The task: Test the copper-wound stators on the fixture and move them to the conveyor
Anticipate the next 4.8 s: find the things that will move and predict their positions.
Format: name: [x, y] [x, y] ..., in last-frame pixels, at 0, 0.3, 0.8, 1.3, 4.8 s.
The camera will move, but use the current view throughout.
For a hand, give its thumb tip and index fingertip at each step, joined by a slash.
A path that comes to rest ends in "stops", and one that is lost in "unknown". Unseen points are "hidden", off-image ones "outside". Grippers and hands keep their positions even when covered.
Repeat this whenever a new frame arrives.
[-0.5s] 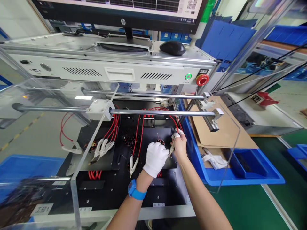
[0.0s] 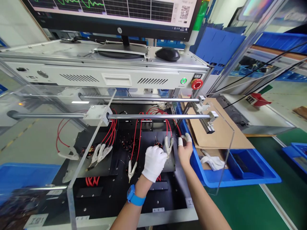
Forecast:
white test clip on red lead: [183, 141] [181, 144] [178, 145] [177, 145] hidden
left hand: [167, 155]/[164, 158] [167, 155]/[164, 158] [166, 155]/[165, 157] [165, 155]/[166, 156] outside/[26, 208]
right hand: [178, 141]/[185, 134] [179, 147]/[179, 138] stops

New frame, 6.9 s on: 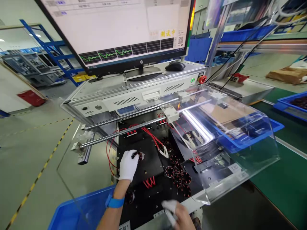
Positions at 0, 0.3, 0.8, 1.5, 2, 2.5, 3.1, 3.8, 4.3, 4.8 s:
clear acrylic sliding cover: [225, 137] [225, 137] [225, 137] [225, 137] [225, 137] [225, 137] [225, 137] [225, 137] [169, 147] [144, 150]
white test clip on red lead: hidden hidden [115, 178] [115, 178] [115, 178] [118, 174] [121, 169] hidden hidden [157, 169]
white test clip on red lead: [164, 152] [160, 151] [149, 157] [145, 156] [143, 162] stops
white test clip on red lead: hidden hidden [156, 160] [153, 158] [154, 156] hidden hidden [149, 158] stops
left hand: [137, 154]/[137, 152] [129, 161]/[131, 156] [142, 166]/[144, 165] [144, 165]/[146, 164] [143, 164]/[146, 163] [123, 177]/[121, 176] [121, 165]/[117, 165] unknown
right hand: [169, 208]/[165, 203] [157, 148]/[160, 149] [144, 153]/[148, 145] [145, 146]/[148, 147] [151, 144]/[152, 145] [139, 167]/[134, 167] [134, 169]/[134, 170] [230, 150]/[225, 137] [220, 130]/[219, 131] [194, 124]/[196, 123]

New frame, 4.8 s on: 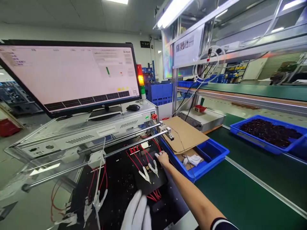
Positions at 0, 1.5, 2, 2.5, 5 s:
copper-wound stator: [149, 168] [231, 222] hidden hidden hidden
white test clip on red lead: [159, 157] [166, 161] [166, 161] [166, 161] hidden
right hand: [156, 155]/[159, 153] [221, 229]/[214, 221] [289, 227]/[294, 222] outside/[173, 226] [157, 155]/[157, 153]

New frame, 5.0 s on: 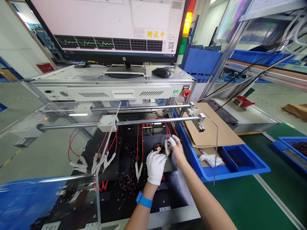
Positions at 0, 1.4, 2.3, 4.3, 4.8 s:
white test clip on red lead: [139, 171] [139, 171] [142, 163] [154, 159] [154, 159]
white test clip on red lead: [167, 147] [157, 158] stops
white test clip on red lead: [79, 165] [79, 165] [79, 165] [93, 151] [76, 173]
left hand: [165, 157]/[167, 156] [165, 159]/[168, 159] [145, 159]/[144, 156] [80, 156]/[69, 145] outside
right hand: [173, 141]/[173, 138] [175, 137]/[176, 136] [158, 160]/[157, 163] [93, 175]/[113, 162] unknown

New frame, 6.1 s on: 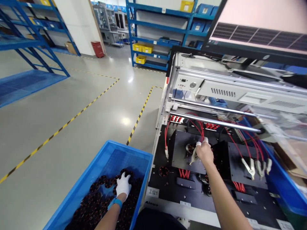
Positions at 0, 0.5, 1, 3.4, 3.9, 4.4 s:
handful of copper-wound stators: [125, 175] [121, 178] [155, 200] hidden hidden hidden
white test clip on red lead: [194, 155] [194, 154] [192, 154] [203, 155] stops
left hand: [128, 185]/[131, 176] [123, 176]/[121, 167] [153, 217]/[154, 204] unknown
right hand: [199, 142]/[203, 141] [200, 143]/[200, 140] [196, 142]/[202, 135] outside [207, 157]/[203, 154] [201, 152]/[197, 157]

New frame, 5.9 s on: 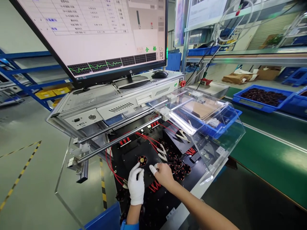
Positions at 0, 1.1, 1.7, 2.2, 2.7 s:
white test clip on red lead: [162, 155] [162, 155] [162, 156] [148, 156] [146, 154]
left hand: [142, 171]/[141, 171] [145, 169]/[149, 165] [149, 167]/[149, 164] [149, 167]/[150, 166] [147, 167]/[147, 165]
right hand: [150, 167]/[154, 175] [158, 147]/[157, 144] [156, 148]/[156, 144] [145, 149]/[145, 145] [149, 146]/[150, 143]

